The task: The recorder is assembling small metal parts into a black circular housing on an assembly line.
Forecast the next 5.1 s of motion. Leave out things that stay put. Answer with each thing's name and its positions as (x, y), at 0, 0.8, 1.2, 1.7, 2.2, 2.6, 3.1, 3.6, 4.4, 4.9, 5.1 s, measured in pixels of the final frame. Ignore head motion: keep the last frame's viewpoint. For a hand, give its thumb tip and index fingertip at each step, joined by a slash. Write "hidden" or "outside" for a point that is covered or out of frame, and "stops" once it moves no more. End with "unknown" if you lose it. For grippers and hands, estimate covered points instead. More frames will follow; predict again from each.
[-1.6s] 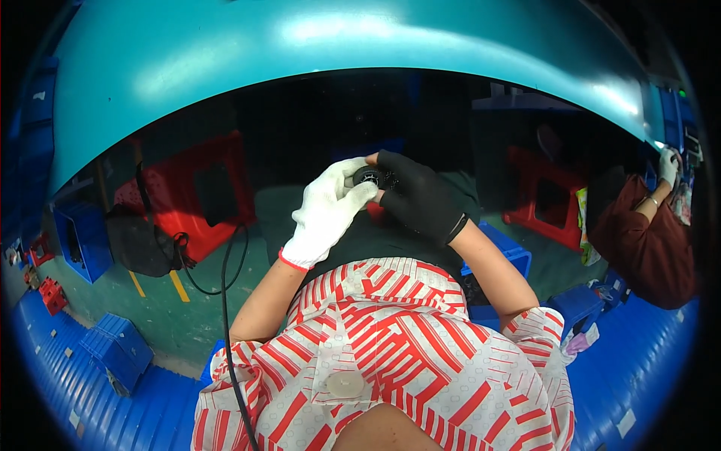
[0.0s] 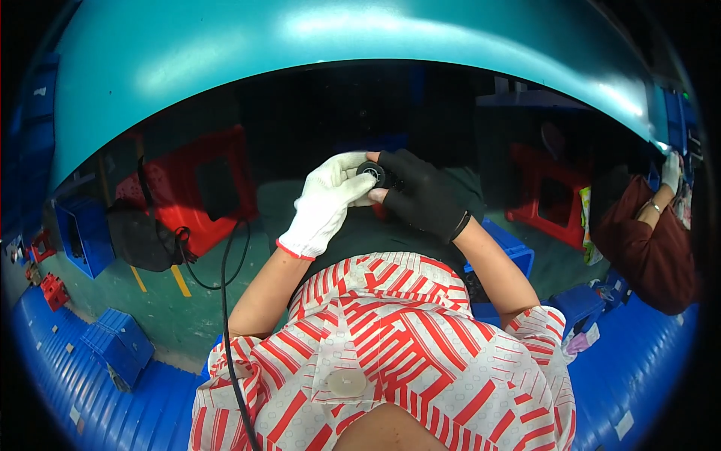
black toy wheel with chrome hub: (370, 175) (368, 171) (368, 170) (374, 172) (369, 174) (371, 169) (374, 168) (373, 173) (364, 142) hidden hidden
left hand: (370, 173)/(369, 156) (373, 172)/(372, 157) (367, 172)/(372, 155) (363, 171)/(370, 156) (370, 172)/(373, 156) (363, 167)/(372, 154) (359, 167)/(368, 150) (365, 184)/(364, 149) (323, 164)/(329, 146) (334, 151)/(338, 139) (335, 151)/(340, 137)
right hand: (382, 193)/(373, 157) (379, 189)/(377, 159) (382, 184)/(379, 155) (389, 173)/(378, 156) (380, 191)/(377, 162) (383, 185)/(378, 155) (383, 183)/(381, 159) (382, 193)/(382, 159) (373, 167)/(377, 129) outside outside

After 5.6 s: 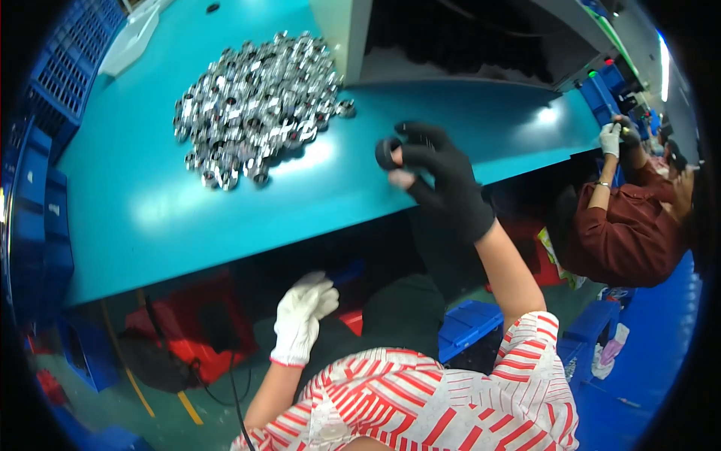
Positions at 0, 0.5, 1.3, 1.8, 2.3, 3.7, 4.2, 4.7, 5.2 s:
black rubber tire ring: (389, 153) (336, 292) (328, 297) (327, 294) (330, 287) (330, 299) (340, 306) stops
chrome wheel hub: (346, 108) (346, 108) (346, 108) (352, 102) (351, 270) (332, 303) hidden hidden hidden
left hand: (317, 290)/(318, 274) (324, 296)/(329, 278) (322, 302)/(320, 280) (318, 296)/(320, 277) (319, 291)/(324, 272) (342, 307)/(325, 283) (344, 316)/(335, 293) (345, 307)/(335, 292) (342, 304)/(332, 286)
right hand: (397, 181)/(397, 156) (347, 307)/(340, 275) (344, 314)/(333, 286) (360, 111)/(360, 94) (364, 276)/(354, 245) (348, 311)/(340, 292) (352, 310)/(347, 294) (348, 311)/(346, 295) (352, 311)/(344, 287)

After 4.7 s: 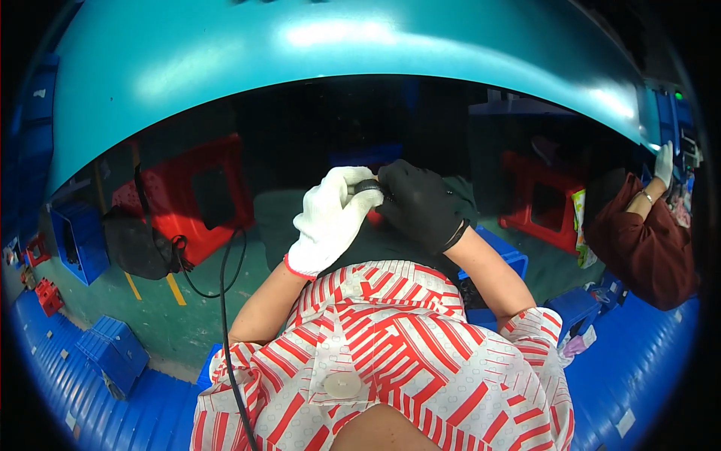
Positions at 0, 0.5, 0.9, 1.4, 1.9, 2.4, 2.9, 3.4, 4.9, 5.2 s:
chrome wheel hub: hidden hidden (366, 186) (368, 187) (370, 187) (372, 188) (369, 203) (370, 202) (373, 196) (370, 196)
right hand: (376, 202)/(380, 182) (382, 203)/(378, 171) (378, 196)/(378, 171) (377, 203)/(380, 174) (370, 212)/(369, 189) (370, 207)/(372, 170) (367, 219)/(370, 186) stops

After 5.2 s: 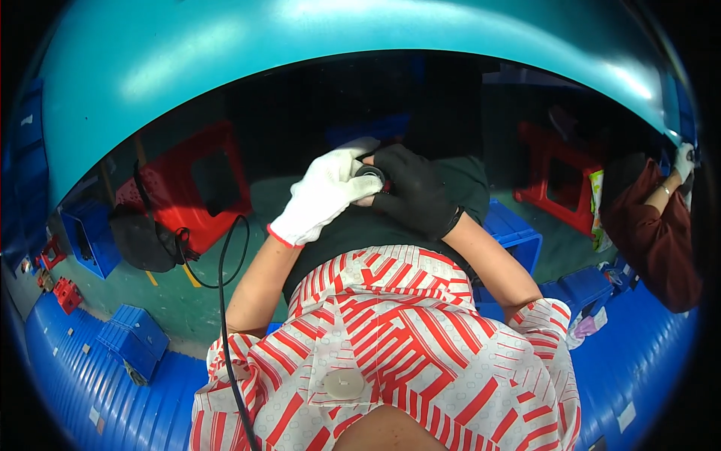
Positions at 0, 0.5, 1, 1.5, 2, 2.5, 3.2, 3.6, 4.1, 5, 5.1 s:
black rubber tire ring: (370, 178) (369, 171) (385, 158) (391, 155) (372, 173) (367, 174) (356, 171) hidden hidden hidden hidden
chrome wheel hub: (370, 178) (369, 171) (385, 158) (390, 158) (372, 175) (367, 174) hidden hidden hidden hidden hidden
left hand: (377, 178)/(370, 160) (379, 176)/(365, 143) (359, 155)/(364, 134) (359, 170)/(345, 131) (370, 194)/(366, 145) (354, 175)/(363, 145) (365, 186)/(357, 151) (332, 130)/(318, 98) (342, 167)/(332, 145) (365, 147)/(395, 125) (357, 148)/(388, 129)
right hand: (368, 199)/(369, 162) (375, 189)/(374, 150) (379, 182)/(388, 144) (407, 158)/(380, 151) (393, 151)/(364, 180) (390, 156)/(362, 182) (366, 166)/(359, 152) (407, 140)/(403, 117) unknown

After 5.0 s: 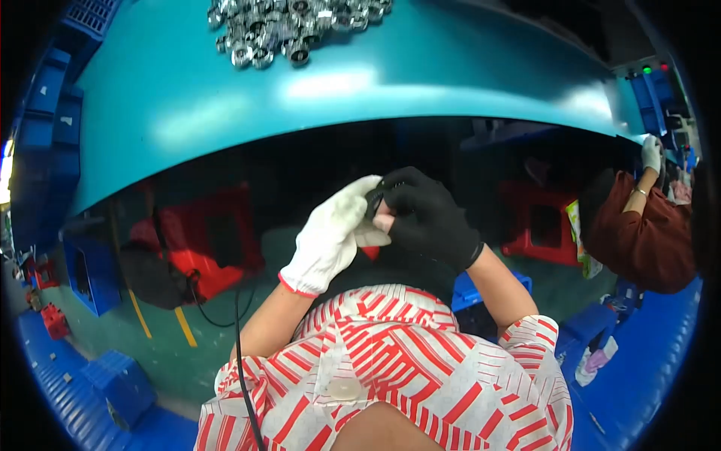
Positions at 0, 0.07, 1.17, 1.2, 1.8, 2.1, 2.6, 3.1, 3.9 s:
black rubber tire ring: (374, 202) (368, 204) (343, 227) (343, 227) (347, 215) (341, 209) (333, 207) (358, 208) (357, 221)
chrome wheel hub: (299, 55) (299, 55) (299, 55) (299, 55) (299, 55) (299, 55) (315, 97) (364, 213) (360, 227)
left hand: (356, 193)/(379, 182) (351, 197)/(374, 186) (342, 216)/(356, 200) (343, 217)/(358, 200) (339, 216)/(344, 198) (328, 207)/(337, 192) (320, 206)/(330, 189) (347, 212)/(354, 196) (368, 234)/(353, 205)
right hand: (389, 218)/(392, 207) (380, 224)/(384, 212) (355, 241)/(352, 202) (354, 244)/(350, 205) (359, 230)/(357, 199) (336, 131)/(332, 108) (323, 113)/(328, 94) (371, 226)/(370, 201) (372, 233)/(365, 207)

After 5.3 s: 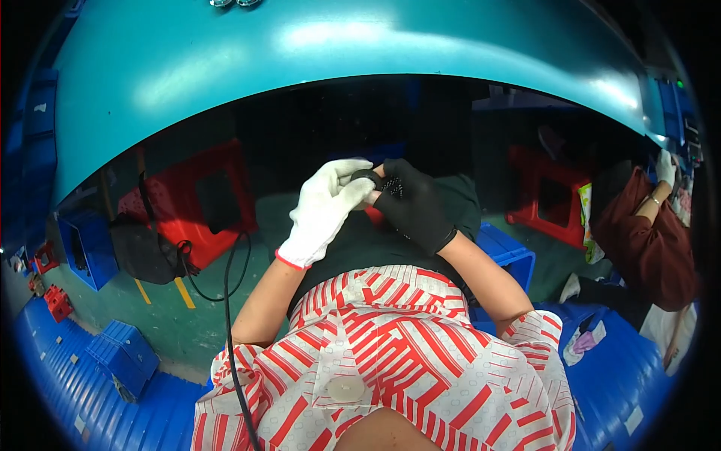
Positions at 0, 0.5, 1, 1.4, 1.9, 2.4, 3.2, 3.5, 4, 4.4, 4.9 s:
chrome wheel hub: hidden (365, 188) (364, 184) (358, 179) (359, 186) (360, 186) (361, 185) (359, 174) (359, 183) hidden hidden
left hand: (370, 187)/(367, 170) (374, 194)/(366, 173) (359, 180)/(360, 163) (358, 180)/(364, 167) (354, 181)/(360, 166) (360, 182)/(354, 164) (360, 186)/(357, 165) (348, 181)/(358, 163) (352, 193)/(355, 166) (323, 173)/(325, 159) (334, 169)/(338, 152)
right hand: (372, 200)/(375, 174) (370, 203)/(365, 170) (365, 201)/(367, 163) (374, 203)/(364, 165) (373, 192)/(365, 157) (360, 200)/(363, 172) (375, 190)/(366, 172) (376, 196)/(369, 171) (370, 202)/(367, 168) (382, 175)/(383, 149) unknown

